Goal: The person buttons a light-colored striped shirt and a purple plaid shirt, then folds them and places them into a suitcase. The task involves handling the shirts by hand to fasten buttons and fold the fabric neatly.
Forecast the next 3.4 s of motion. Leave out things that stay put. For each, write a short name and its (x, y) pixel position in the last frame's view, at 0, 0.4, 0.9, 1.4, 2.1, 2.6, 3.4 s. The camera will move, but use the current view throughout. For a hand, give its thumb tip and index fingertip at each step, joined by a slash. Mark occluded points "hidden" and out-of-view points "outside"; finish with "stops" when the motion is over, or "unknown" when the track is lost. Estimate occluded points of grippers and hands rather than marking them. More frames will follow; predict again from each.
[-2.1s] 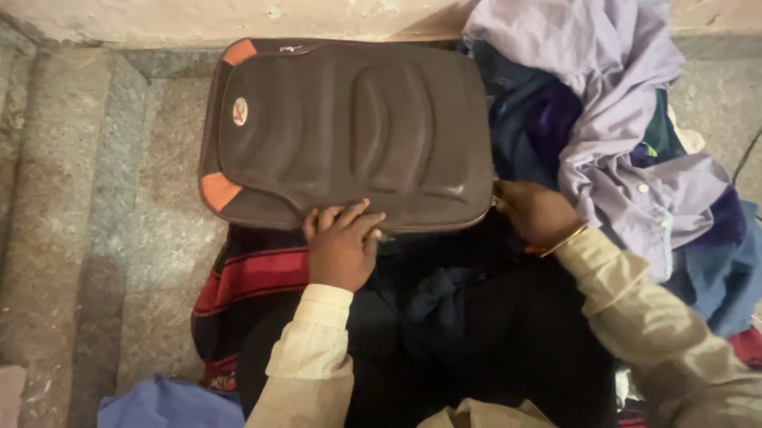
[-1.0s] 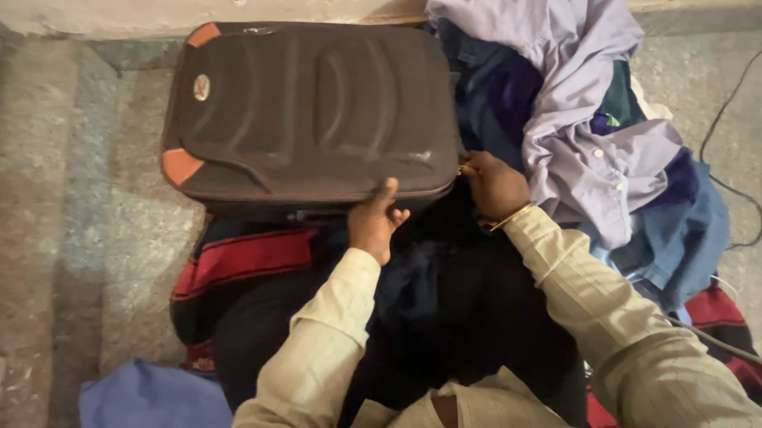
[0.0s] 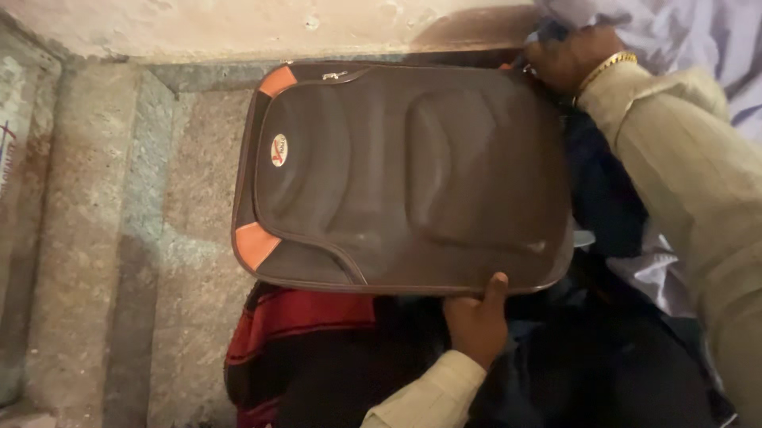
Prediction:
brown suitcase with orange corners: (402, 178) (398, 187) (407, 194) (412, 162) (413, 170) (416, 170) (395, 184)
light lavender striped shirt: (697, 48) (697, 48) (697, 48) (697, 48) (697, 48) (698, 127) (573, 223)
left hand: (503, 276)/(495, 271) (501, 275)/(496, 272) (502, 290)/(491, 251) (503, 282)/(481, 271) (504, 271)/(486, 271) (510, 272)/(482, 259) (465, 251)/(479, 235)
right hand: (539, 64)/(543, 54) (490, 61)/(499, 55) (536, 268)/(498, 212) (522, 82)/(546, 30) (609, 166)/(685, 127) (660, 158)/(670, 156) outside/(493, 414)

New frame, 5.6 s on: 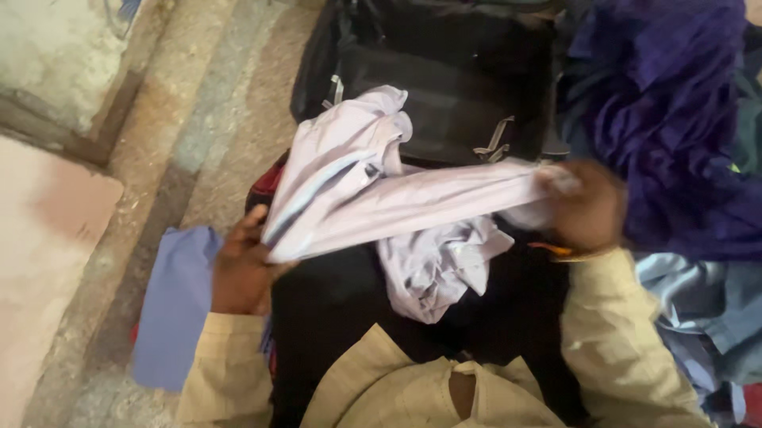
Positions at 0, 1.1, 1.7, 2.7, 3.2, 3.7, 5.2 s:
light lavender striped shirt: (387, 202) (353, 236) (388, 226) (387, 228) (387, 230) (391, 231) (352, 237)
left hand: (290, 258)/(272, 211) (327, 188)/(326, 178) (389, 192)/(391, 182) (390, 209)/(396, 202) (392, 215)/(394, 202) (396, 213)/(389, 205) (307, 281)/(311, 258)
right hand: (543, 186)/(544, 183) (361, 233)/(358, 212) (404, 222)/(400, 201) (408, 214)/(410, 200) (404, 216)/(404, 204) (402, 217)/(405, 204) (417, 239)/(433, 240)

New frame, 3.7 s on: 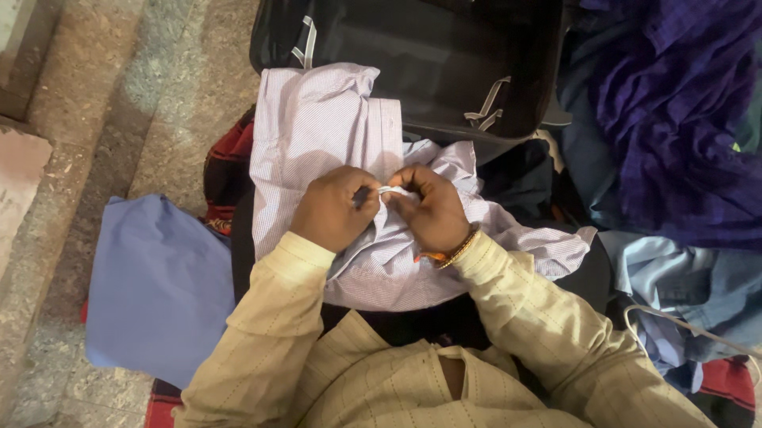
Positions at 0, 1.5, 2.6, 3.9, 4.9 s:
light lavender striped shirt: (375, 216) (335, 221) (362, 218) (361, 211) (367, 189)
left hand: (379, 196)/(372, 187) (282, 273)/(285, 248) (355, 202)/(351, 196) (363, 171)/(365, 163) (383, 226)/(368, 220)
right hand: (385, 200)/(388, 185) (401, 224)/(418, 223) (378, 213)/(378, 219) (391, 232)/(400, 233) (399, 243)/(397, 232)

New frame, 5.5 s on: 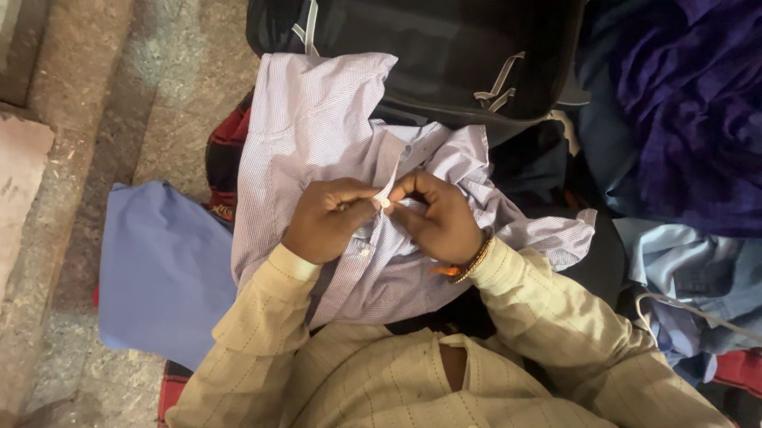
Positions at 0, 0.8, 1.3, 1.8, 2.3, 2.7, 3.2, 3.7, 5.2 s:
light lavender striped shirt: (375, 184) (373, 176) (372, 180) (372, 182) (354, 206) (357, 195) (359, 192) (368, 185) (365, 185)
left hand: (378, 206)/(384, 198) (387, 212)/(385, 204) (376, 211)/(373, 202) (367, 206)/(367, 199) (319, 270)/(304, 270) (351, 226)/(337, 214) (349, 214)/(342, 210) (363, 207)/(361, 203) (375, 227)/(372, 214)
right hand: (393, 210)/(396, 199) (392, 214)/(392, 178) (387, 220)/(384, 203) (380, 221)/(377, 197) (368, 238)/(371, 220) (366, 238)/(365, 223) (368, 228)/(369, 213) (374, 222)/(374, 208) (379, 224)/(381, 197)

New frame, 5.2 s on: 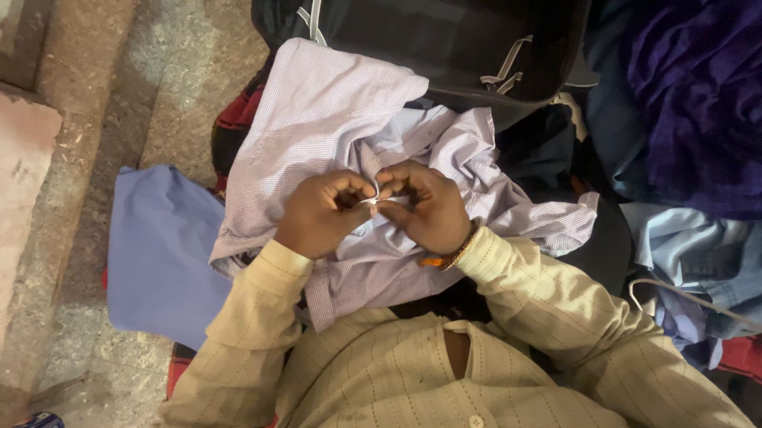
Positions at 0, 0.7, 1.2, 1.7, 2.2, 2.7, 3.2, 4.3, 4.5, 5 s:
light lavender striped shirt: (363, 169) (364, 167) (363, 168) (363, 167) (359, 169) (356, 174) (337, 194) (357, 177) (379, 187) (373, 162)
left hand: (373, 212)/(371, 199) (366, 201)/(365, 194) (367, 205)/(362, 200) (369, 212)/(364, 193) (362, 201)/(358, 197) (340, 206)/(344, 203) (316, 279)/(303, 271) (362, 199)/(362, 196) (374, 178)/(378, 182) (384, 180)/(388, 184)
right hand: (377, 208)/(379, 181) (373, 212)/(377, 193) (377, 208)/(378, 191) (381, 205)/(376, 192) (373, 208)/(373, 192) (375, 206)/(374, 185) (353, 241)/(345, 226) (376, 215)/(375, 203) (396, 217)/(396, 205) (393, 200)/(397, 188)

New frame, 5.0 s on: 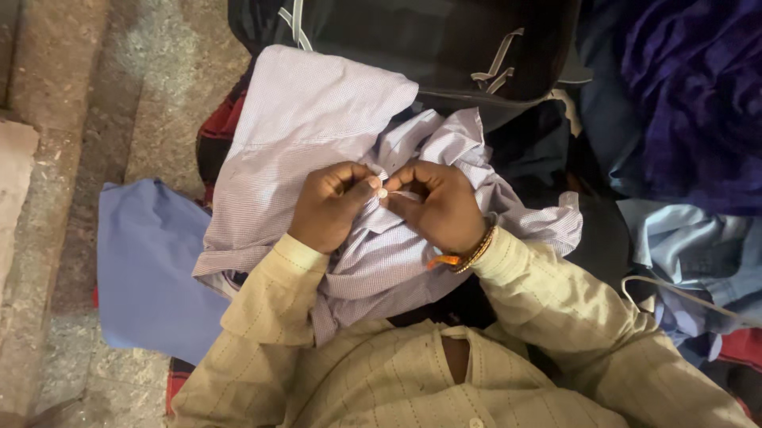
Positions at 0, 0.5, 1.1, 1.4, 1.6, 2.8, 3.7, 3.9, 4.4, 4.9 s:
light lavender striped shirt: (363, 166) (360, 165) (363, 173) (360, 169) (360, 170) (337, 203) (356, 189) (358, 191) (371, 192) (366, 195)
left hand: (375, 183)/(380, 188) (382, 196)/(379, 189) (370, 203)/(372, 194) (356, 192)/(363, 185) (351, 193)/(358, 184) (231, 273)/(217, 275) (351, 201)/(338, 177) (347, 188)/(345, 181) (382, 203)/(390, 191) (312, 213)/(309, 180)
right hand: (385, 204)/(389, 192) (386, 202)/(381, 171) (385, 209)/(384, 192) (379, 208)/(376, 186) (369, 222)/(370, 185) (392, 241)/(393, 169) (417, 189)/(426, 178) (430, 189)/(448, 178) (408, 181)/(400, 155) (467, 142)/(486, 131)

